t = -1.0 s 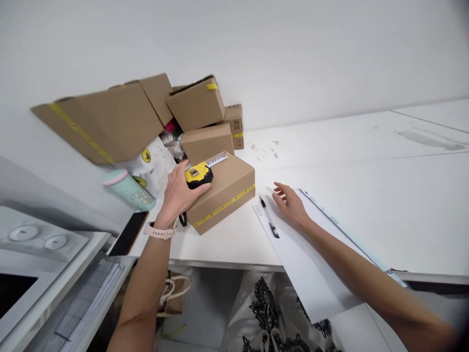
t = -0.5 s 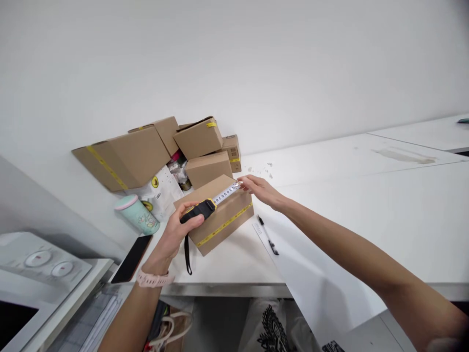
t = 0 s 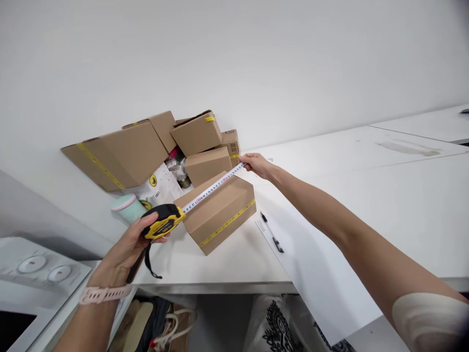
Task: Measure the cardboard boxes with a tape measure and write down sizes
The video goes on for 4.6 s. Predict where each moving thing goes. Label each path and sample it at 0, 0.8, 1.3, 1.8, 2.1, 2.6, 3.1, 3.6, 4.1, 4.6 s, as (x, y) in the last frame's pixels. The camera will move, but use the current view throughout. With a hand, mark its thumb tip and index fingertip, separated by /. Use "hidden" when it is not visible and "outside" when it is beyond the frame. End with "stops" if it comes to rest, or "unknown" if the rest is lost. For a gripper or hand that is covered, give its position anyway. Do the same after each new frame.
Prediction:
yellow and black tape measure: (162, 221) (166, 224) (154, 231) (152, 236) (151, 240) (257, 295) (267, 244) (279, 239) (280, 241) hidden
left hand: (161, 214)/(165, 212) (165, 218)/(171, 218) (151, 225)/(155, 226) unknown
right hand: (234, 160)/(241, 164) (236, 175)/(246, 176) (233, 181)/(232, 179) (236, 183)/(237, 183) (242, 174)/(247, 177) (220, 174)/(228, 177) (217, 175)/(222, 176) (217, 177)/(224, 177) (218, 177)/(225, 176) (246, 150)/(243, 154)

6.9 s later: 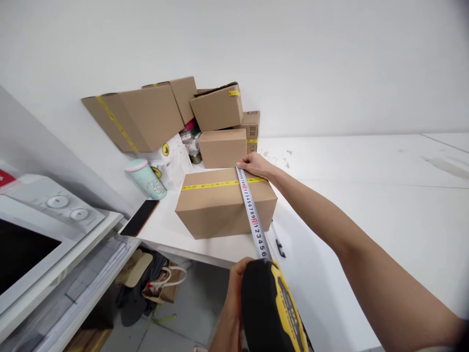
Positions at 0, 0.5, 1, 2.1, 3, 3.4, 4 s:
yellow and black tape measure: hidden hidden (292, 319) (244, 229) (242, 204) stops
black and clear pen: (278, 243) (278, 243) hidden (279, 230) (295, 215) (293, 220) (297, 223)
right hand: (236, 165)/(242, 171) (236, 165)/(244, 170) (272, 118)/(276, 132) (278, 224)/(274, 219) (280, 208)/(277, 207) (271, 221)/(274, 221) (273, 225)/(279, 228)

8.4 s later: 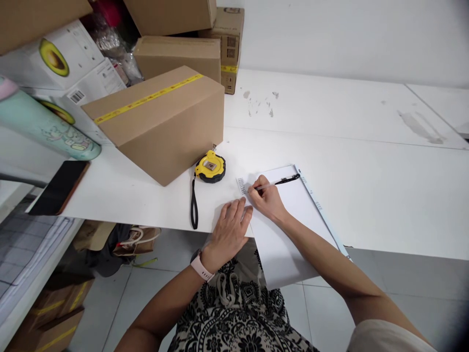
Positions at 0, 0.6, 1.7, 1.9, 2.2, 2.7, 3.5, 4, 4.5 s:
yellow and black tape measure: (211, 167) (211, 167) (211, 167) (211, 167) (212, 168) (195, 202) (147, 185) (143, 161) (144, 161)
black and clear pen: (276, 183) (277, 183) (260, 194) stops
left hand: (246, 231)/(251, 208) (246, 231)/(251, 208) (240, 220)/(238, 201) (223, 185)/(206, 166) (222, 179)/(207, 155) (201, 229)/(186, 181) (149, 197)/(131, 167) (148, 174)/(135, 148) (150, 171)/(136, 145)
right hand: (250, 189)/(256, 191) (251, 188)/(257, 191) (275, 180)/(261, 166) (272, 176)/(263, 164) (262, 175)/(255, 165) (214, 173)/(211, 173) (225, 103)/(223, 107) (223, 95)/(226, 98) (225, 94)/(230, 93)

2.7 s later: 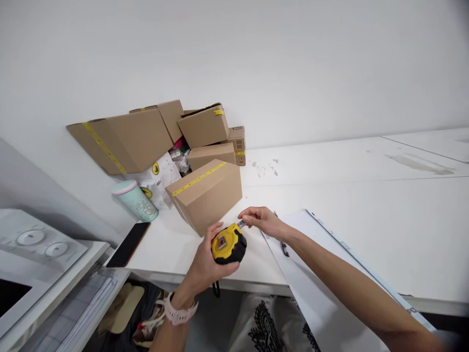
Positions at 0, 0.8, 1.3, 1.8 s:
yellow and black tape measure: (229, 244) (192, 234) (191, 216) (191, 216)
left hand: (237, 262)/(223, 225) (197, 240)/(188, 218) (197, 223)/(190, 206) (198, 221)/(190, 205)
right hand: (242, 215)/(239, 218) (243, 174)/(242, 176) (241, 170)/(243, 170) (242, 169)/(245, 167)

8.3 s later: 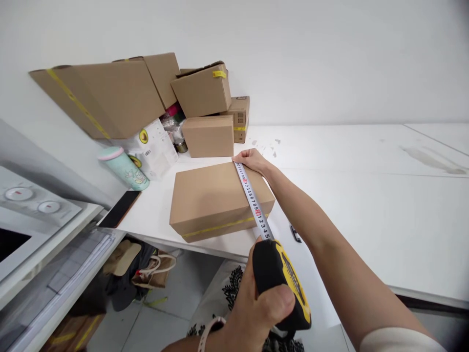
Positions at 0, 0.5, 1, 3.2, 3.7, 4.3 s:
yellow and black tape measure: (281, 284) (251, 291) (165, 258) hidden hidden (250, 317)
left hand: (292, 289)/(289, 243) (253, 327)/(254, 239) (157, 268)/(162, 236) unknown
right hand: (231, 159)/(237, 163) (247, 129)/(245, 141) (275, 215)/(269, 206) (234, 162)/(242, 169) stops

